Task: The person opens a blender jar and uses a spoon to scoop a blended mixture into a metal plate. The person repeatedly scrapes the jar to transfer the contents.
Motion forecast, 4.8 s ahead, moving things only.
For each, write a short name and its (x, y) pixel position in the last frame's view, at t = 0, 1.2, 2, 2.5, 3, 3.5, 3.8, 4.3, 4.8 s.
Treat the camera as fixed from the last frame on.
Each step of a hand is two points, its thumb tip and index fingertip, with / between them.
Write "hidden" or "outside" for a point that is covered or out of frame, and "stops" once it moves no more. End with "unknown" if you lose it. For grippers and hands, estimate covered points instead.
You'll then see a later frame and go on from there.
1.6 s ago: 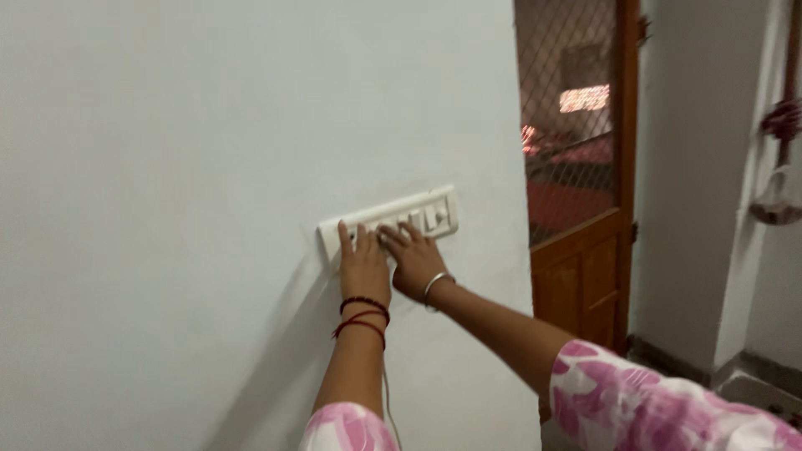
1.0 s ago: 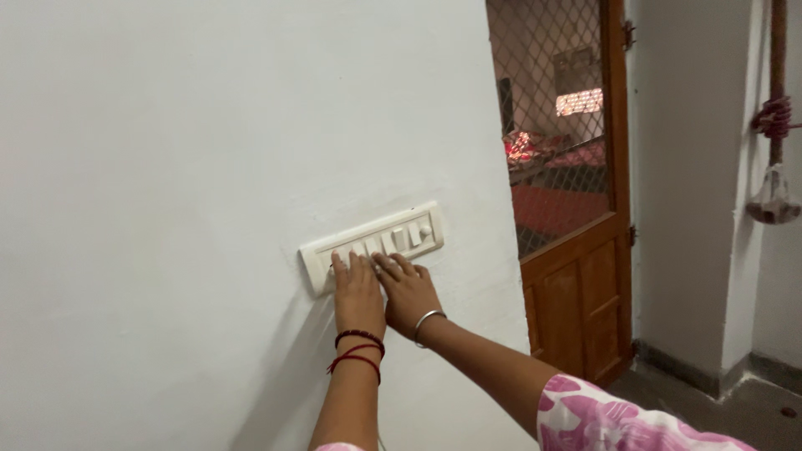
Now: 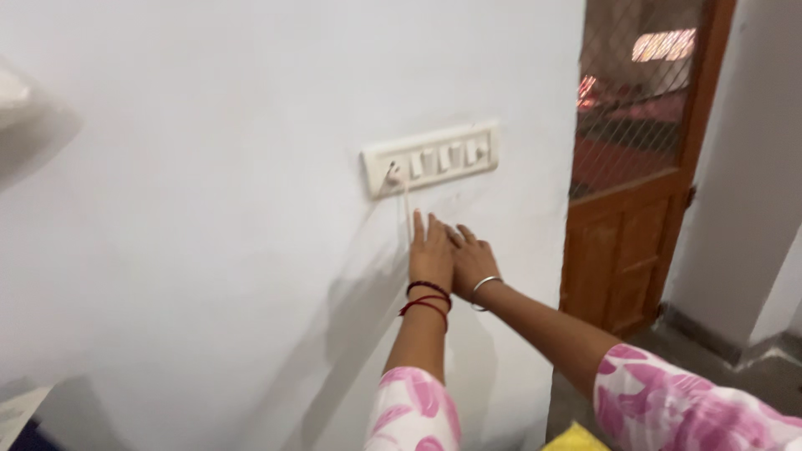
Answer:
left hand: (443, 257)/(441, 232) outside outside outside outside outside outside outside outside
right hand: (439, 271)/(441, 237) outside outside outside outside outside outside outside outside

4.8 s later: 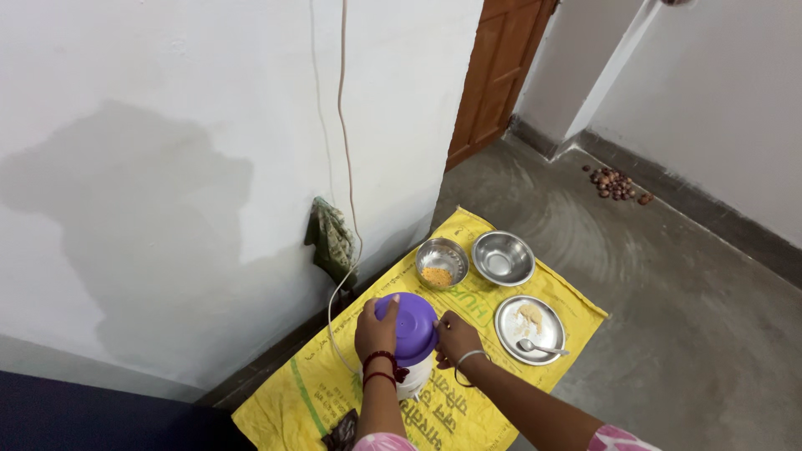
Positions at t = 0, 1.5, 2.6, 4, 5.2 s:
purple blender jar lid: (405, 327) (405, 335) (405, 336) (390, 344) (396, 340)
left hand: (396, 297)/(378, 300) (388, 315)/(372, 340) (403, 353)/(391, 326) (367, 347)/(356, 344) (369, 343)/(362, 344)
right hand: (434, 321)/(436, 330) (425, 302)/(430, 315) (416, 294)/(418, 303) (401, 366)/(381, 358) (402, 347)/(402, 333)

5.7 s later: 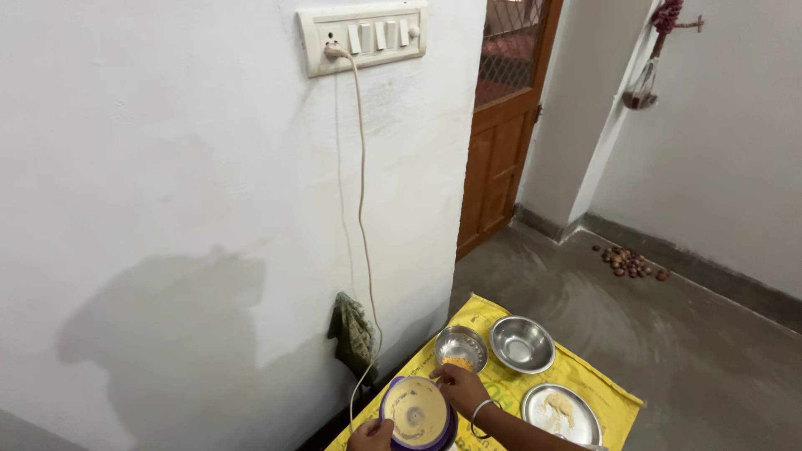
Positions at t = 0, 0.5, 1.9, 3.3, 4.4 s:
purple blender jar lid: (416, 412) (443, 381) (510, 389) (505, 401) (505, 401)
left hand: (392, 417)/(384, 420) (414, 385)/(406, 388) (482, 414)/(478, 415) outside (415, 420)/(395, 395)
right hand: (438, 384)/(433, 378) (474, 354)/(464, 350) (530, 391)/(523, 388) (524, 422)/(510, 416) (429, 426)/(432, 423)

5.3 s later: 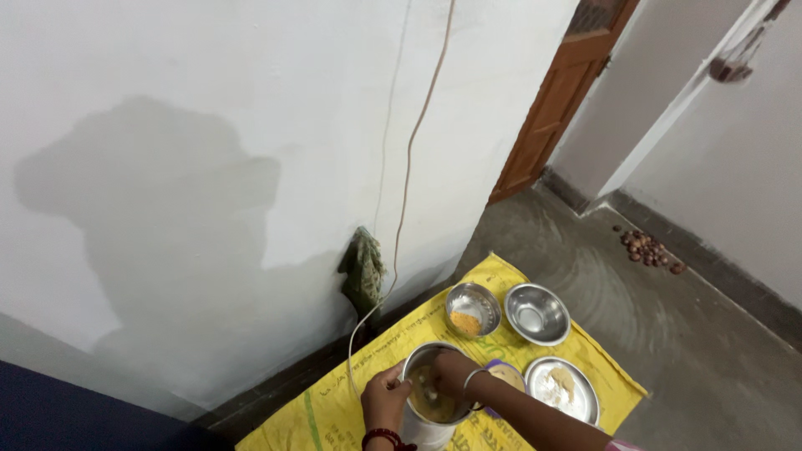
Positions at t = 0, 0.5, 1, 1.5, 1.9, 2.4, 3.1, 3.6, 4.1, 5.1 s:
purple blender jar lid: (504, 381) (504, 381) (504, 381) (504, 381) (504, 381) (499, 374) (511, 360) (517, 351) (536, 358) (546, 366)
metal spoon: (572, 416) (572, 416) (572, 416) (572, 416) (572, 416) (572, 416) (572, 416) (546, 404) (570, 409) (555, 371)
left hand: (410, 383)/(401, 364) (400, 353)/(396, 341) (419, 386)/(414, 387) (418, 371)/(420, 361) (494, 366)/(499, 356) (471, 387)/(465, 388) (496, 355)/(480, 351) (507, 351)/(496, 342) (532, 359)/(520, 347) (537, 363)/(526, 354)
right hand: (436, 384)/(434, 386) (427, 373)/(424, 365) (439, 399)/(447, 386) (457, 370)/(445, 339) (499, 362)/(500, 349) (523, 356)/(523, 354) (533, 353)/(532, 342) (563, 406)/(562, 399) (588, 412)/(589, 408) (567, 396)/(558, 365)

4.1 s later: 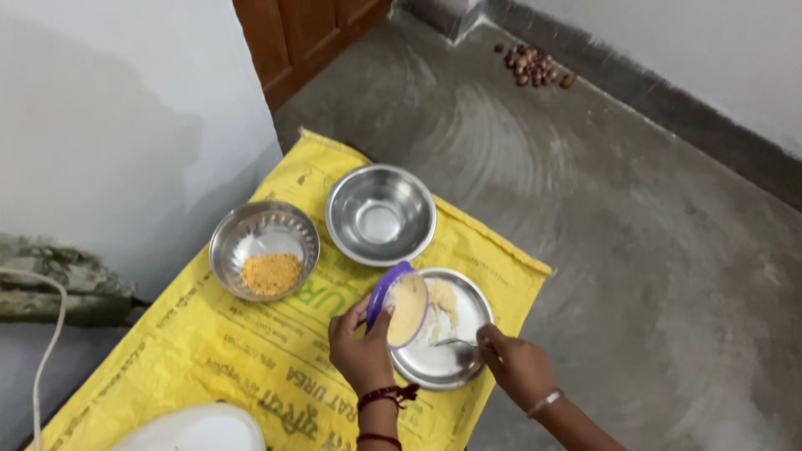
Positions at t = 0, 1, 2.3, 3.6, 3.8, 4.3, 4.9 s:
purple blender jar lid: (399, 306) (425, 305) (409, 296) (416, 296) (420, 291) (418, 290) (415, 283)
metal spoon: (466, 343) (436, 304) (432, 323) (433, 302) (445, 311) (437, 313) (442, 303)
left hand: (391, 310)/(372, 298) (402, 310)/(388, 300) (401, 310)/(385, 296) (415, 309)/(399, 294) (413, 306)/(395, 295) (411, 304)/(395, 292) (417, 289)/(400, 278)
right hand: (483, 349)/(485, 342) (453, 339)/(433, 302) (447, 350)/(437, 323) (461, 329)/(444, 299) (472, 337)/(449, 309) (465, 335)/(442, 307) (463, 323)/(441, 298)

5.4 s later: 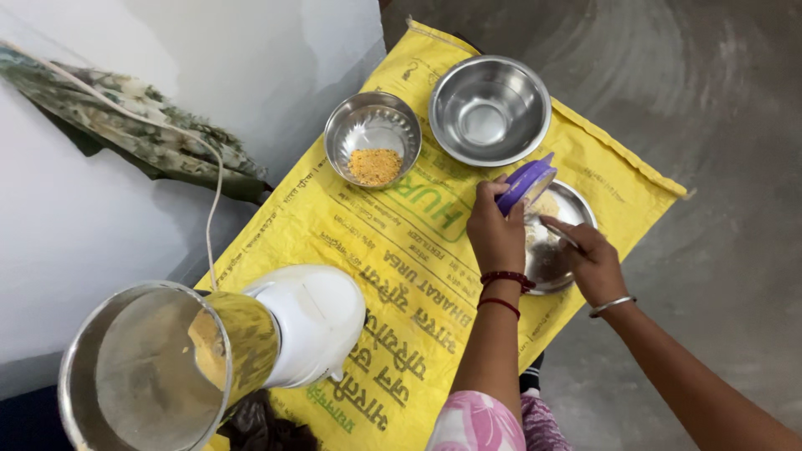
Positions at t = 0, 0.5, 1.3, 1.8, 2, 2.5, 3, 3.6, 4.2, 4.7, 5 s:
purple blender jar lid: (526, 185) (514, 173) (517, 182) (517, 183) (511, 187) (513, 185) (516, 186) (519, 192) stops
metal spoon: (551, 227) (544, 212) (540, 205) (534, 206) (536, 239) (540, 234) (537, 231) (553, 232) (564, 238) (552, 242) (545, 216)
left hand: (522, 201)/(503, 190) (511, 193)/(491, 183) (508, 197)/(491, 189) (509, 200)/(489, 193) (506, 199)/(485, 194) (509, 200)/(488, 194) (513, 203)/(491, 195) (513, 204)/(491, 197) (511, 204)/(492, 194) (506, 202)/(488, 192) (502, 201)/(486, 192)
right hand: (561, 244)/(548, 216) (571, 238)/(550, 210) (559, 231)/(541, 201) (549, 248)/(533, 209) (562, 268)/(536, 234) (575, 270)/(543, 232) (569, 272)/(540, 230) (587, 265)/(555, 229) (589, 267)/(567, 235) (575, 271)/(558, 248) (572, 251)/(551, 218)

